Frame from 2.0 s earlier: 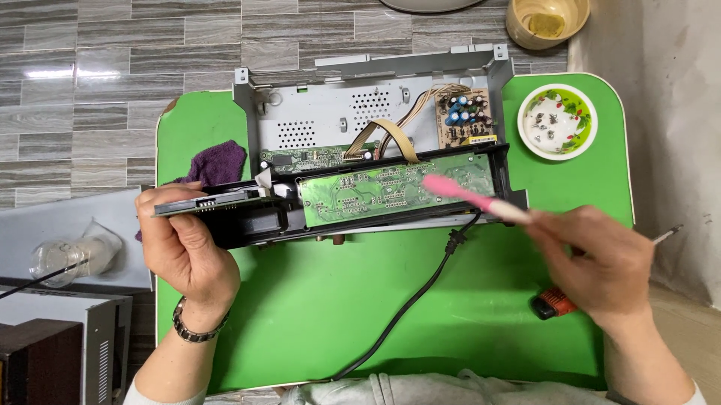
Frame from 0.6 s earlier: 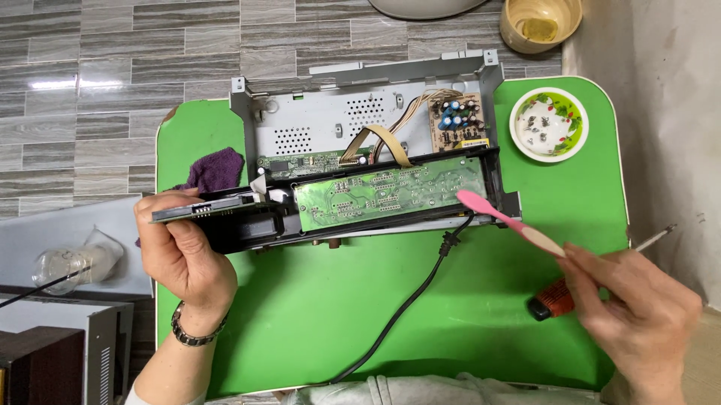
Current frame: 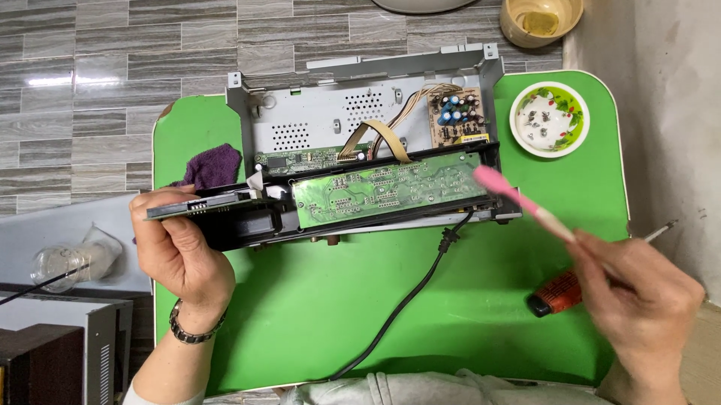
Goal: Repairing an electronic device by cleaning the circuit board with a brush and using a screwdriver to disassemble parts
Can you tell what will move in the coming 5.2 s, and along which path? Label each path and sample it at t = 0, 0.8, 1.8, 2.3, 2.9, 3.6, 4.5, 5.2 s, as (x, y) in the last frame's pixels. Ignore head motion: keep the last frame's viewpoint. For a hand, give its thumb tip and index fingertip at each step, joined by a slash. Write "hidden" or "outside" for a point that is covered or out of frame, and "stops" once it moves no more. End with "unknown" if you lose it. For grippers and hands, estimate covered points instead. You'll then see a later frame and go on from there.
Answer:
pink and white toothbrush: (534, 210) (526, 214) (521, 199) (510, 204) (492, 211) (486, 211) (539, 184) (529, 191)
left hand: (161, 217)/(191, 202) (160, 218)/(191, 205) (178, 216)/(201, 200) (175, 223)/(201, 206) (168, 218)/(195, 201) stops
right hand: (575, 245)/(578, 238) (562, 241)/(567, 233) (553, 241)/(561, 219) (554, 237)/(552, 228) (535, 242)/(532, 226) (536, 228)/(530, 211) (595, 184)/(595, 178) (579, 190)/(580, 188)

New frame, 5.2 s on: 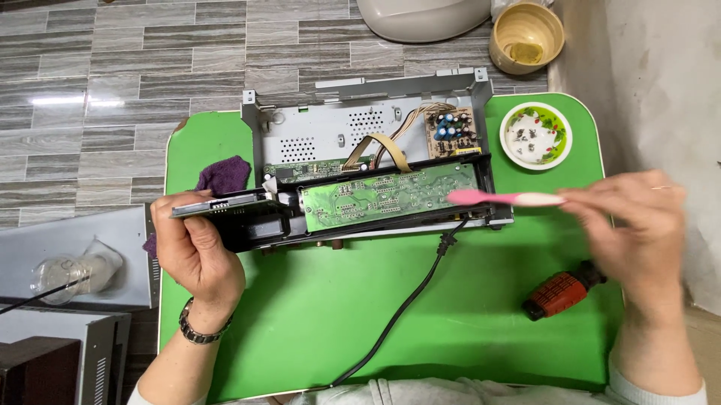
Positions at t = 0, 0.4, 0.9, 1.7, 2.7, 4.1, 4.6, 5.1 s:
pink and white toothbrush: (516, 199) (478, 204) (464, 192) (458, 187) (454, 200) (468, 175) (450, 196) (437, 193)
right hand: (562, 197)/(562, 195) (520, 204)/(520, 193) (512, 182)/(507, 175) (508, 176)/(503, 172) (501, 195)/(497, 186) (514, 169)/(511, 165) (492, 190)/(491, 185) (483, 192)/(482, 185)

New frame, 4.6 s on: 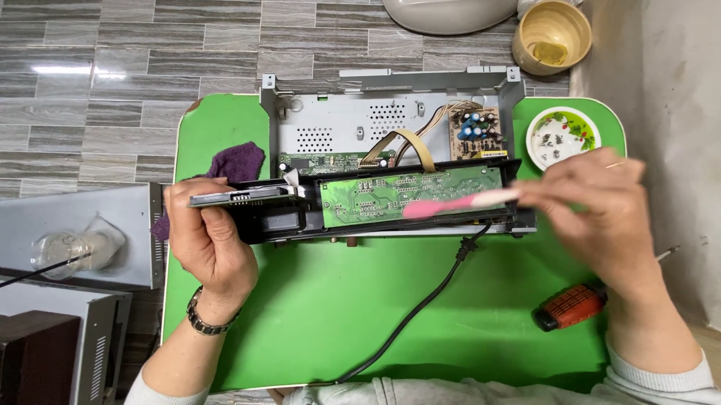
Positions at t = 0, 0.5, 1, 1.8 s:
pink and white toothbrush: (473, 200) (460, 196) (453, 193) (451, 200)
right hand: (518, 197)/(519, 192) (508, 198)/(510, 192) (506, 199)/(502, 186) (504, 206)/(497, 199)

